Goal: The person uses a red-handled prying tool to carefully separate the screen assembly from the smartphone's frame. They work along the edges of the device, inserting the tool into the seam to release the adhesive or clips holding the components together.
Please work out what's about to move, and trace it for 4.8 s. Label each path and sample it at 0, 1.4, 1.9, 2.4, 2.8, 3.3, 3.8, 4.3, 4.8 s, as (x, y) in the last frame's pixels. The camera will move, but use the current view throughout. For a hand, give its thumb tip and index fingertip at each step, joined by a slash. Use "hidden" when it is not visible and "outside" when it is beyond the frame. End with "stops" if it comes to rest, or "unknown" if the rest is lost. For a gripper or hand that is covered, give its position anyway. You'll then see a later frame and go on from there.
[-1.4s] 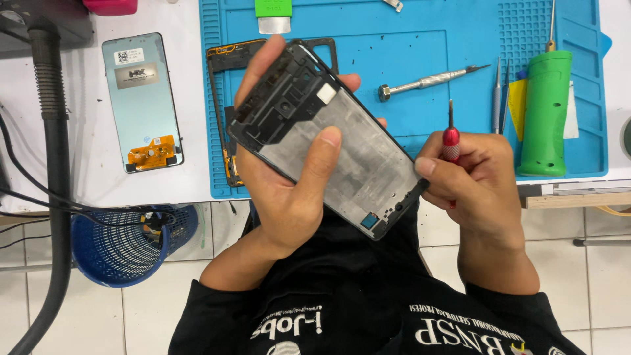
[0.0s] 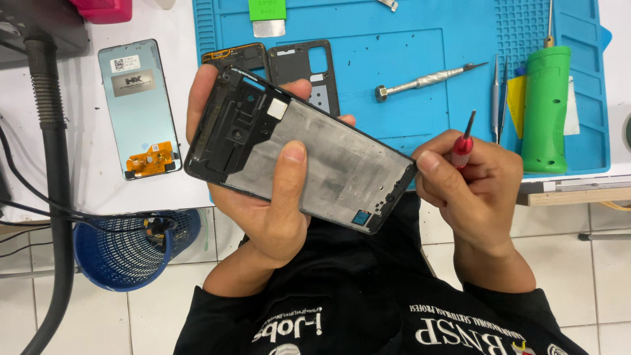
black smartphone chassis with grey metal plate: (299, 151) (327, 140) (314, 139) stops
red-handled prying tool: (462, 148) (426, 154) (389, 167) (381, 161) (375, 153) (376, 153) (383, 155) stops
left hand: (292, 144)/(207, 77) (343, 140)/(297, 76) (320, 134)/(267, 86) (317, 140)/(267, 94) (315, 140)/(261, 95) (315, 138)/(261, 93) stops
right hand: (427, 154)/(424, 169) (400, 145)/(395, 146) (395, 178)/(385, 144) (394, 175)/(381, 143) (394, 168)/(378, 142) (393, 170)/(379, 143) (403, 182)/(388, 146) (401, 176)/(388, 144) (409, 187)/(389, 146)

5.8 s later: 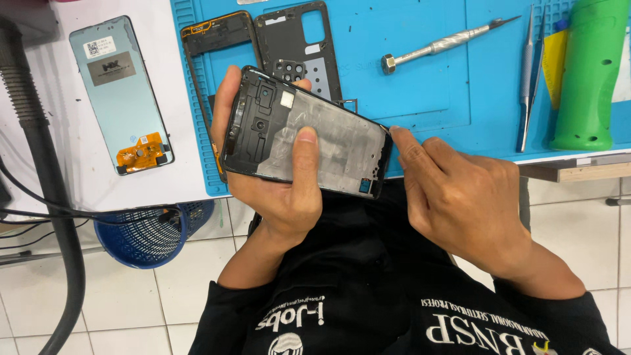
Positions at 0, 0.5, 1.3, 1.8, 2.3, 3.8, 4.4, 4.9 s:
right hand: (413, 153)/(392, 129) (413, 150)/(393, 130) (411, 152)/(394, 130) (409, 146)/(393, 131) (410, 147)/(394, 131) (409, 147)/(392, 129) (412, 144)/(390, 127) (396, 146)/(388, 126)

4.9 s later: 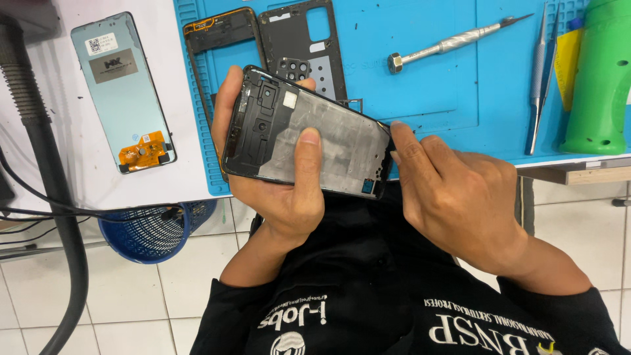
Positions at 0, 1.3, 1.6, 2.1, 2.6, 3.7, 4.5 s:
right hand: (402, 147)/(395, 127) (394, 148)/(387, 119) (391, 149)/(387, 122) (391, 143)/(382, 120) (398, 145)/(385, 123) (391, 142)/(389, 126) (389, 144)/(386, 124)

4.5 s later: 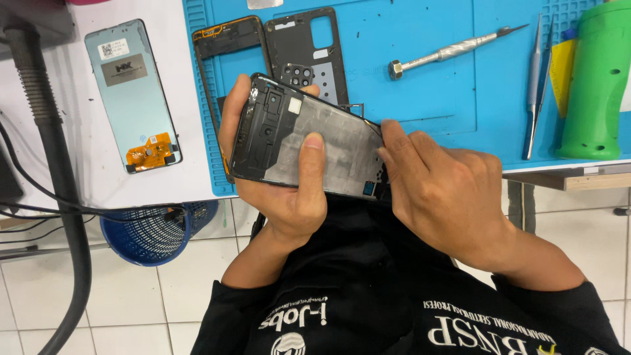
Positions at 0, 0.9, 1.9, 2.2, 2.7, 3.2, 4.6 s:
red-handled prying tool: (377, 133) (379, 133) (379, 141) (374, 132) (368, 133) (367, 131) (361, 128)
left hand: (313, 135)/(250, 86) (318, 141)/(263, 89) (318, 143)/(251, 92) (317, 143)/(249, 91) (315, 141)/(248, 91) (312, 141)/(247, 93) (314, 145)/(244, 98)
right hand: (389, 146)/(386, 127) (391, 151)/(386, 124) (383, 150)/(386, 122) (389, 152)/(384, 121) (379, 142)/(384, 129) (380, 143)/(379, 121) (376, 136)/(369, 118)

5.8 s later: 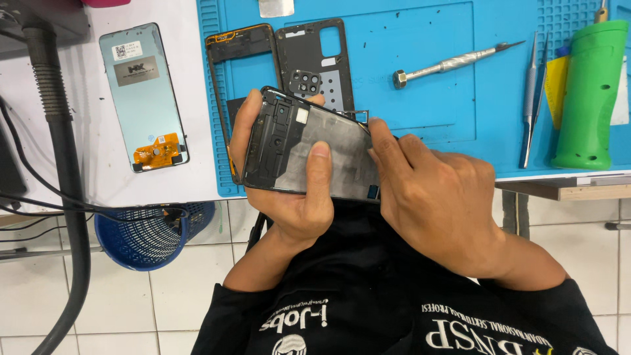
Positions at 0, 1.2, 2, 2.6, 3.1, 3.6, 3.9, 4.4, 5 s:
right hand: (386, 148)/(376, 121) (384, 148)/(373, 119) (384, 146)/(370, 117) (372, 140)/(374, 123) (372, 139)/(374, 122) (379, 146)/(368, 119) (373, 141)/(366, 118) stops

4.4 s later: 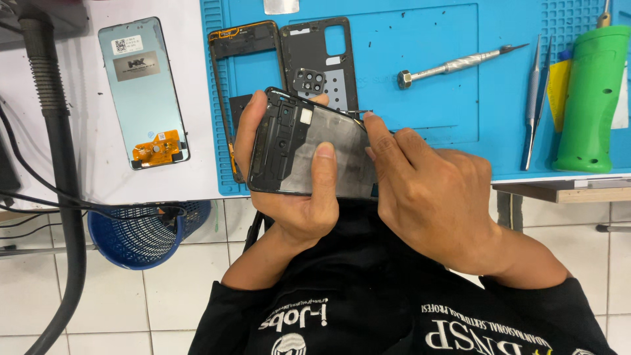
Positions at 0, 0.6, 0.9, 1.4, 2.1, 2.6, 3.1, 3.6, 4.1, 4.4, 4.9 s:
right hand: (381, 144)/(369, 116) (382, 142)/(369, 118) (384, 147)/(368, 119) (385, 148)/(367, 118) (381, 143)/(367, 119) (382, 145)/(369, 121) (378, 138)/(371, 130) (381, 143)/(364, 119) stops

